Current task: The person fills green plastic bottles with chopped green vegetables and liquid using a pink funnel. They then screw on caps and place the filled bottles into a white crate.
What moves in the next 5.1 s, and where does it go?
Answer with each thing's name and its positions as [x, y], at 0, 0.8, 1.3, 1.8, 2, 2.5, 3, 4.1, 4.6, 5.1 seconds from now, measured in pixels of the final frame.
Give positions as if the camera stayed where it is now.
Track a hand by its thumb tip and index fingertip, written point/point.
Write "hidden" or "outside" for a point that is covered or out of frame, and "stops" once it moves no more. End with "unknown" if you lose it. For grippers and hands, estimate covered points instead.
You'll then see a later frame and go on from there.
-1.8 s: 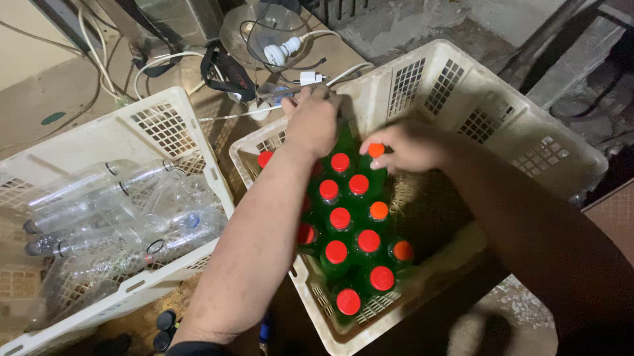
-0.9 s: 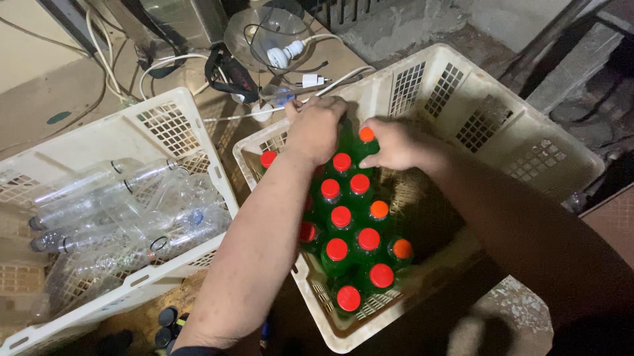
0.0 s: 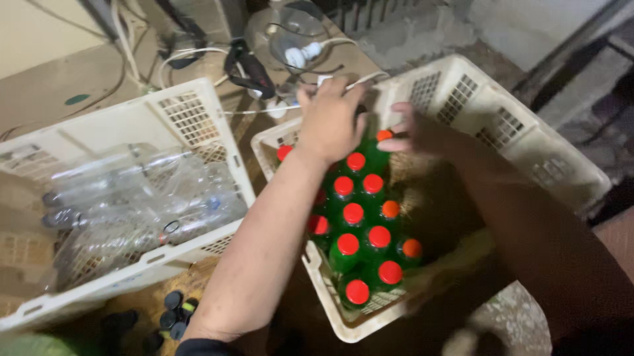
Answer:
clear plastic bottle: hidden [183, 199] [183, 199] [148, 166] [112, 155] [6, 166] outside outside outside outside
left hand: [363, 117]/[365, 84] [147, 191]/[118, 186] [167, 185]/[158, 181] [108, 147]/[127, 151] [105, 143]/[86, 138] [39, 156]/outside outside outside outside outside
right hand: [386, 148]/[393, 113] [192, 187]/[192, 154] [183, 212]/[167, 184] [136, 151]/[121, 142] [110, 186]/[90, 170] [121, 196]/[102, 164] [106, 189]/[98, 174] outside outside outside

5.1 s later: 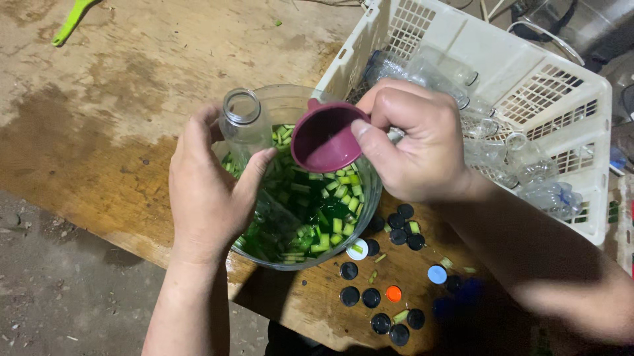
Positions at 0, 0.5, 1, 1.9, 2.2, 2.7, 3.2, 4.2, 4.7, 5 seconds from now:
clear plastic bottle: [248, 133] [255, 145] [252, 149] [221, 152] [212, 147] [223, 150] [253, 162] [260, 170] [259, 166] [258, 164]
pink funnel: [328, 136] [306, 128] [263, 95] [248, 100] [243, 96] [219, 86] [254, 105] [275, 118] [271, 115] [269, 112]
clear plastic scoop cup: [274, 218] [274, 218] [274, 218] hidden hidden [302, 207] [346, 119] [325, 74] [326, 61] [328, 60]
left hand: [271, 151]/[222, 106] [279, 168]/[258, 114] [275, 162]/[234, 107] [255, 167]/[214, 115] [249, 165]/[206, 113] [255, 159]/[215, 120] [272, 173]/[239, 121] [275, 179]/[251, 134] [275, 176]/[250, 132] [274, 172]/[252, 133]
right hand: [361, 124]/[382, 140] [329, 110]/[345, 124] [325, 124]/[323, 119] [267, 239]/[270, 217] [285, 247]/[279, 226] [332, 228]/[282, 182] [352, 176]/[332, 86] [345, 115]/[335, 14] [351, 108]/outside unknown

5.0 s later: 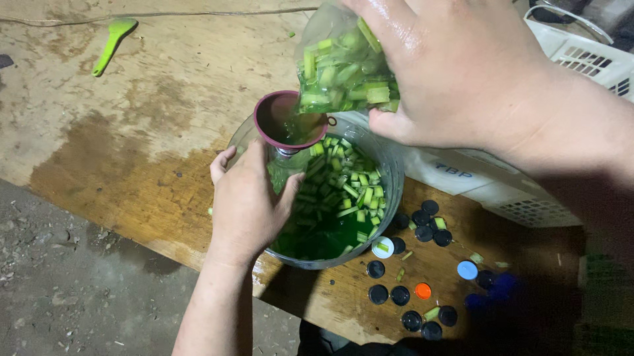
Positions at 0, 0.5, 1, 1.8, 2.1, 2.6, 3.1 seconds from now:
clear plastic bottle: [283, 170] [286, 168] [285, 171] [286, 190] [287, 192] [285, 188] [285, 195]
clear plastic scoop cup: [346, 67] [350, 65] [369, 96] [349, 147] [357, 146] [356, 147] [394, 150]
left hand: [298, 177]/[276, 142] [300, 179]/[279, 143] [298, 180]/[275, 143] [296, 197]/[279, 142] [299, 196]/[280, 149] [298, 193]/[270, 150] [297, 195]/[269, 157]

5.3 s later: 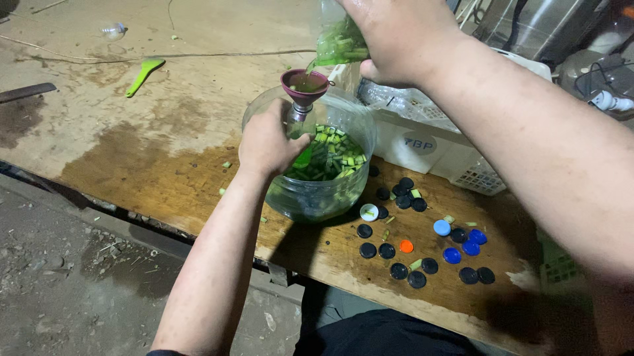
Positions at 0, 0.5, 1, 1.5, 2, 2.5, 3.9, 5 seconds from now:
clear plastic bottle: [299, 138] [298, 136] [298, 137] [281, 120] [280, 119] [285, 119] [291, 123] [293, 128]
pink funnel: [304, 85] [303, 84] [303, 84] [279, 70] [281, 71] [288, 73] [294, 80] [295, 81]
clear plastic scoop cup: hidden hidden hidden [323, 135] [317, 161] [323, 169] [339, 53] [338, 43]
left hand: [308, 138]/[290, 114] [307, 137]/[287, 114] [306, 135]/[286, 115] [294, 119]/[269, 95] [292, 120]/[267, 96] [295, 123]/[268, 102] [303, 127]/[276, 107] [304, 131]/[280, 110]

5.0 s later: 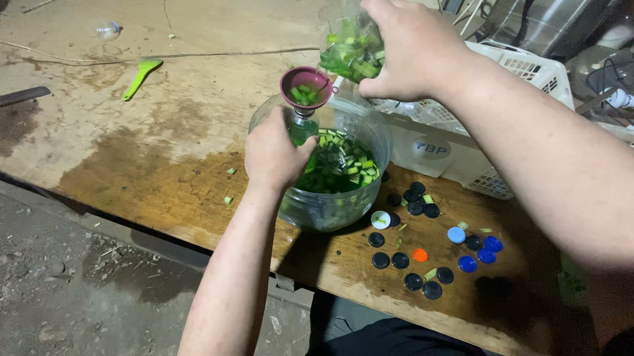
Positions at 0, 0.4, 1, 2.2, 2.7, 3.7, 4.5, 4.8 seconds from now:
pink funnel: [306, 88] [307, 88] [309, 89] [308, 87] [306, 84] [321, 81] [334, 115] [334, 126]
clear plastic scoop cup: [353, 49] [357, 56] [350, 55] [368, 67] [340, 156] [338, 170] stops
left hand: [315, 141]/[289, 119] [315, 140]/[289, 118] [316, 141]/[289, 121] [318, 138]/[291, 117] [316, 137]/[288, 115] [319, 143]/[294, 118] [310, 144]/[307, 110] [314, 147]/[303, 112]
right hand: [364, 88]/[366, 8] [366, 92]/[371, 22] [367, 88]/[361, 20] [371, 106]/[383, 35] [357, 185]/[334, 141] [335, 101]/[340, 88] [343, 134]/[345, 121] [340, 144]/[342, 127]

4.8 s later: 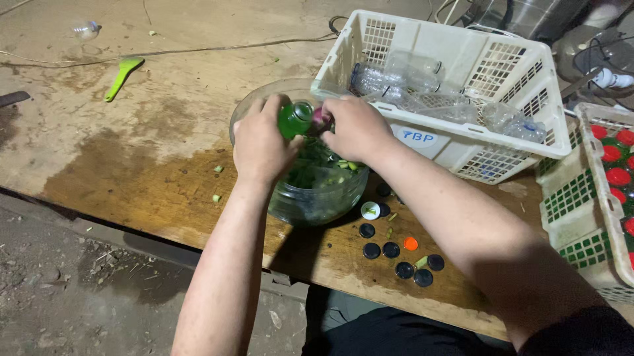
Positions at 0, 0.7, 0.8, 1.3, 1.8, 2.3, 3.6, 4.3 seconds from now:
clear plastic bottle: [292, 121] [304, 129] [312, 121] [450, 152] [460, 224] [425, 232] [458, 261] [489, 268]
pink funnel: [320, 119] [330, 153] stops
black bottle cap: [464, 228] [464, 228] [464, 228] [464, 228] hidden hidden [477, 258] hidden
left hand: [299, 140]/[286, 105] [313, 128]/[293, 97] [323, 122]/[301, 91] [458, 167]/[451, 114] [467, 238]/[464, 196] [432, 242]/[426, 203] [477, 282]/[476, 250] [515, 286]/[505, 258]
right hand: [326, 136]/[328, 118] [382, 100]/[394, 84] [404, 100]/[417, 82] [487, 172]/[498, 156] [472, 230]/[475, 211] [456, 241]/[456, 221] [498, 270]/[480, 253] [488, 247]/[510, 259]

